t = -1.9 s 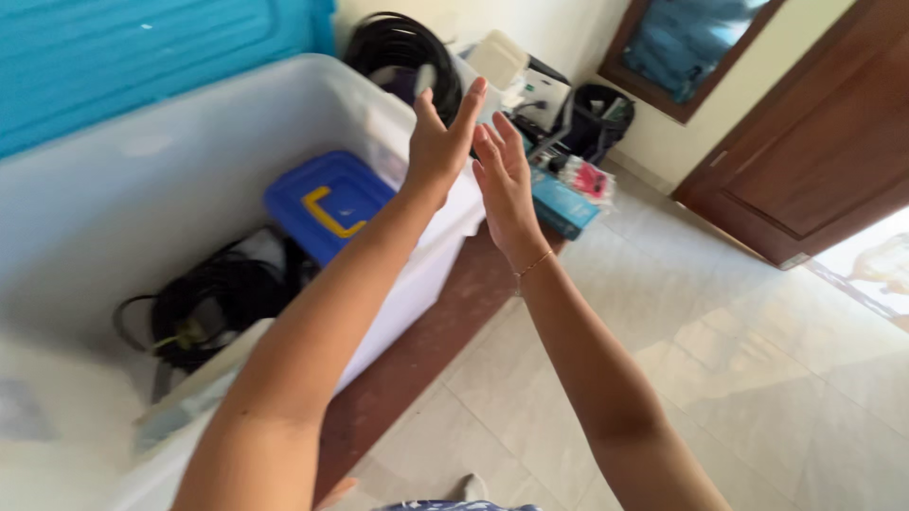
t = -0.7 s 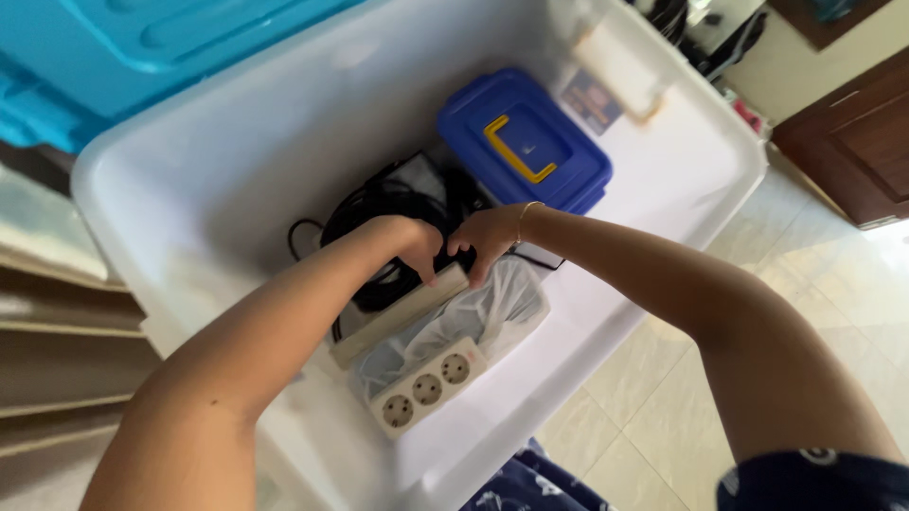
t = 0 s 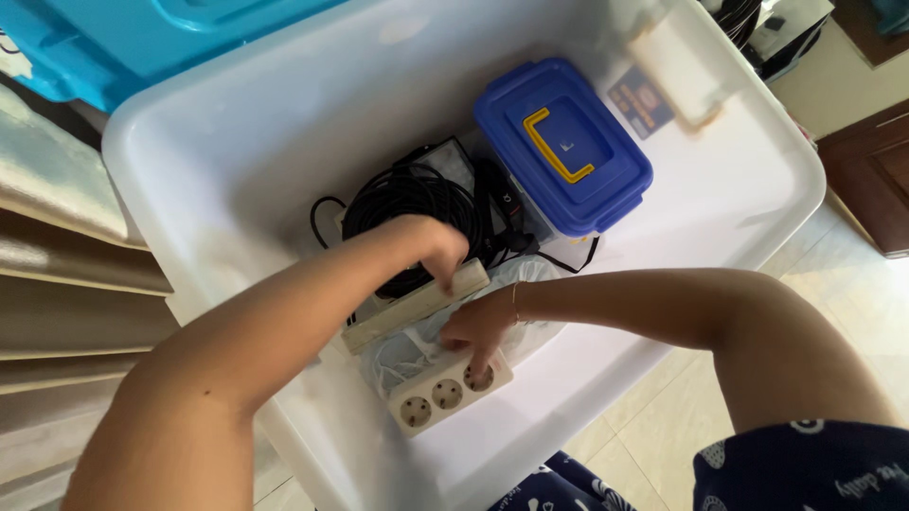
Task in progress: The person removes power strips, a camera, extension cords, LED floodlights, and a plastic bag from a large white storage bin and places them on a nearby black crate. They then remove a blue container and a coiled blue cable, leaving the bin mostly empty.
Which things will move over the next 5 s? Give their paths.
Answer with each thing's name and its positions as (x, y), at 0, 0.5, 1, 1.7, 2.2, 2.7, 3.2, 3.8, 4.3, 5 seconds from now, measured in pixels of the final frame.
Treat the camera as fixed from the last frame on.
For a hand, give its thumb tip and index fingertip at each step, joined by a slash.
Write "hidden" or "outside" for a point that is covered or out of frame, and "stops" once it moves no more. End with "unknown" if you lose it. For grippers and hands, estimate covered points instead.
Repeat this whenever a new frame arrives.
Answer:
short cream three-socket power strip: (449, 392) (472, 269) (459, 198) (432, 121) (368, 69) (433, 56) (489, 17) (488, 20) (475, 42) (475, 57)
long cream five-socket power strip: (415, 305) (415, 305) (415, 305) (428, 248) (472, 130) outside outside outside (582, 32) (659, 43)
left hand: (445, 297)/(444, 272) (493, 274)/(494, 238) (467, 228)/(491, 203) (453, 128)/(443, 107) (378, 35)/(371, 37) (457, 31)/(436, 14) (517, 9)/outside outside outside/(532, 28) outside/(499, 20)
right hand: (478, 383)/(461, 353) (505, 259)/(483, 247) (477, 240)/(470, 222) (476, 200)/(468, 209) (526, 143)/(497, 145) (622, 88)/outside (484, 147)/(621, 11) (579, 123)/(585, 48) (612, 67)/(534, 67) (665, 75)/(594, 64)

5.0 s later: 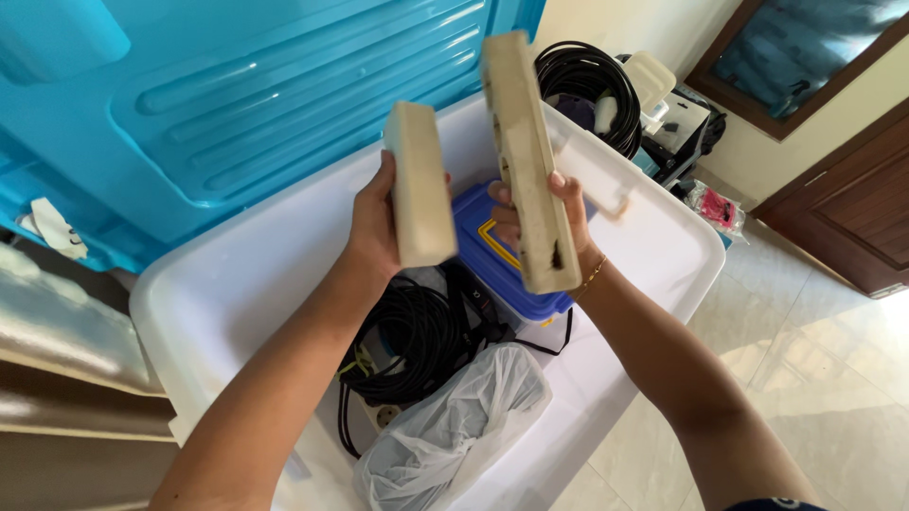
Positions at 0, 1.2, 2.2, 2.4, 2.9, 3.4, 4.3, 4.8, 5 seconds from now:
short cream three-socket power strip: (419, 185) (425, 211) (434, 208) (442, 199) (590, 146) (863, 127) (696, 123) (653, 143) (643, 150)
long cream five-socket power strip: (530, 163) (500, 182) (470, 175) (480, 162) (654, 113) outside (713, 138) (667, 155) (657, 162)
left hand: (383, 148)/(433, 155) (416, 239)/(438, 167) (467, 176)/(430, 156) (480, 169)/(441, 146) (681, 118)/(618, 98) outside/(897, 86) (743, 115)/(719, 104) (685, 128)/(669, 119) (670, 136)/(659, 126)
right hand: (557, 172)/(506, 173) (481, 243)/(460, 177) (448, 230)/(490, 118) (467, 230)/(502, 108) (637, 174)/(708, 59) outside (726, 120)/(732, 130) (678, 135)/(668, 145) (666, 146)/(656, 153)

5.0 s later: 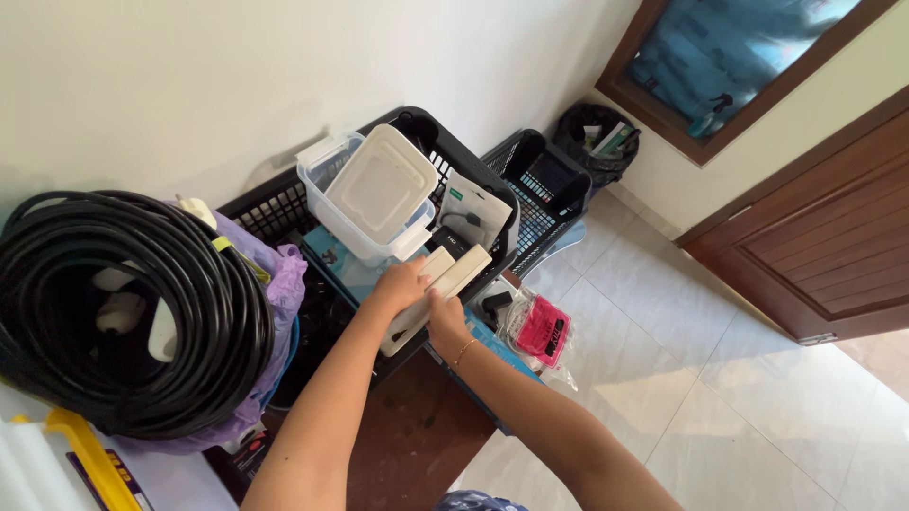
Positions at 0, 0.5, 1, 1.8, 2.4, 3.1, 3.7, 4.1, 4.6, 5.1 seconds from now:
short cream three-socket power strip: (429, 273) (428, 277) (424, 285) (408, 307) stops
long cream five-socket power strip: (442, 294) (444, 297) (435, 308) (427, 324) stops
left hand: (428, 277)/(422, 257) (434, 283)/(423, 260) (433, 288)/(416, 270) (371, 361)/(351, 320) outside/(92, 468) outside outside outside outside outside
right hand: (432, 287)/(430, 288) (431, 289)/(462, 281) (426, 306)/(445, 286) (336, 394)/(344, 357) outside outside outside outside outside outside

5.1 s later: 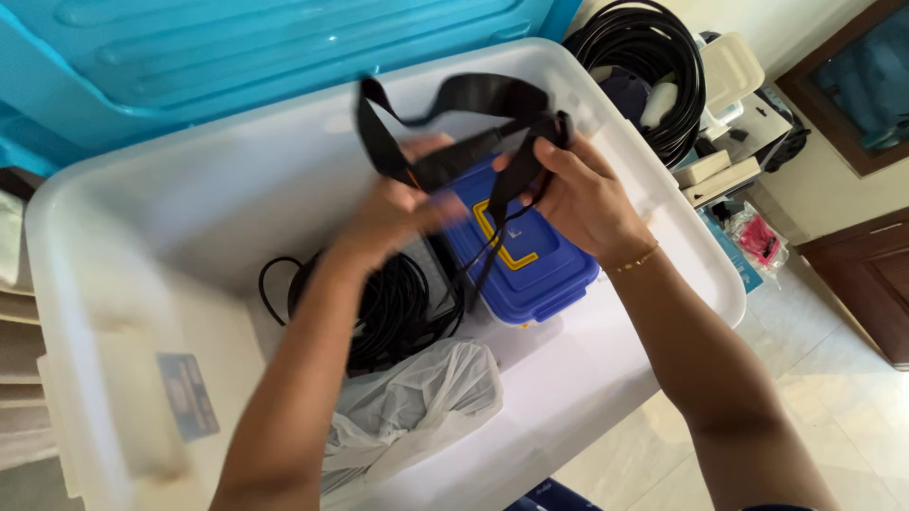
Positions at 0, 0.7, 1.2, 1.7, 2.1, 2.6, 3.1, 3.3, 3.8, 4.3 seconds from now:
black camera strap: (476, 128) (562, 138) (550, 134) (542, 135) (551, 165) (603, 234) (736, 279) (874, 299) outside outside
left hand: (458, 208)/(445, 146) (431, 176)/(443, 211) (477, 124)/(480, 97) (454, 124)/(463, 103) (467, 144)/(456, 162) (560, 196)/(543, 216) (700, 261)/(672, 179) (795, 322)/(790, 237) outside outside
right hand: (546, 143)/(522, 132) (677, 84)/(663, 87) (642, 91)/(610, 103) (632, 96)/(615, 112) (633, 103)/(632, 95) (617, 163)/(595, 166) (808, 212)/(762, 205) outside outside outside/(891, 229)

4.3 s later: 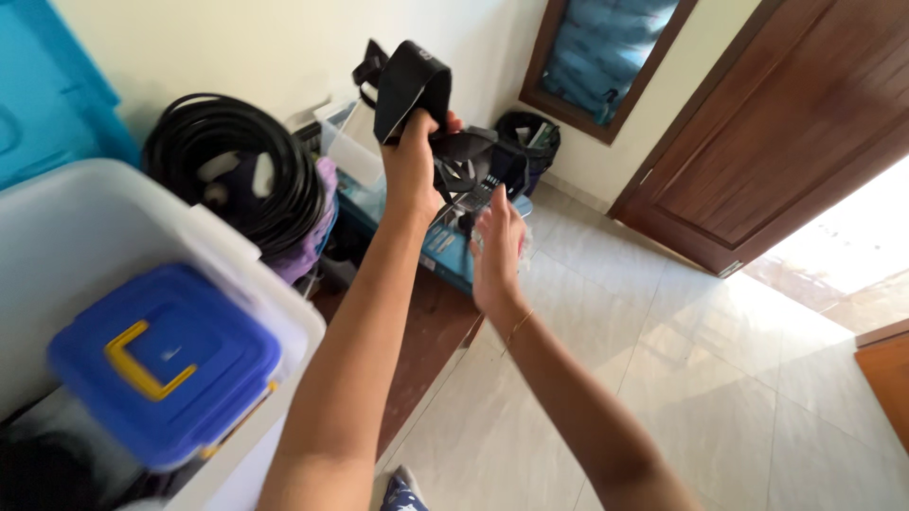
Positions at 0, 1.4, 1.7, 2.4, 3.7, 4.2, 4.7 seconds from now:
black camera strap: (422, 106) (448, 121) (448, 152) (450, 150) (434, 166) stops
left hand: (433, 119)/(444, 115) (451, 133)/(448, 117) (454, 165)/(441, 146) (454, 151)/(447, 144) (437, 178)/(407, 150) (311, 262)/(262, 223) (107, 398)/(67, 358)
right hand: (503, 197)/(495, 200) (454, 129)/(461, 119) (454, 148)/(462, 135) (456, 143)/(457, 127) (423, 208)/(429, 156) (294, 299)/(279, 235) (74, 435)/(48, 370)

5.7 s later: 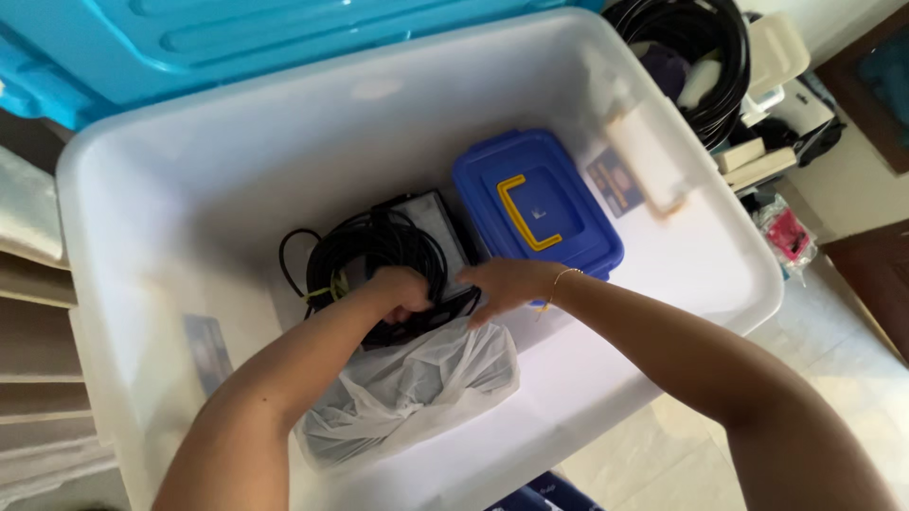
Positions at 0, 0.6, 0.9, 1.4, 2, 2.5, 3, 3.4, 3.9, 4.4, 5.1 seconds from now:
filled white plastic bag: (412, 386) (412, 386) (409, 384) (398, 394) (381, 402) (390, 402) (407, 390) (409, 390) (423, 378) stops
left hand: (431, 311)/(402, 319) (426, 359)/(421, 336) (435, 305)/(427, 289) (436, 269)/(424, 247) (404, 271)/(393, 256) (386, 286)/(378, 272) (333, 315)/(358, 298) (315, 313)/(299, 275) (297, 276)/(270, 250) (342, 292)/(321, 302) (375, 300)/(287, 278)
right hand: (475, 330)/(462, 281) (483, 334)/(474, 302) (442, 380)/(436, 359) (439, 407)/(446, 392) (415, 400)/(444, 377) (432, 411)/(454, 385) (456, 413)/(471, 401) (468, 399)/(481, 388) (474, 395)/(483, 384) (474, 379)/(485, 369) (469, 382)/(480, 373)

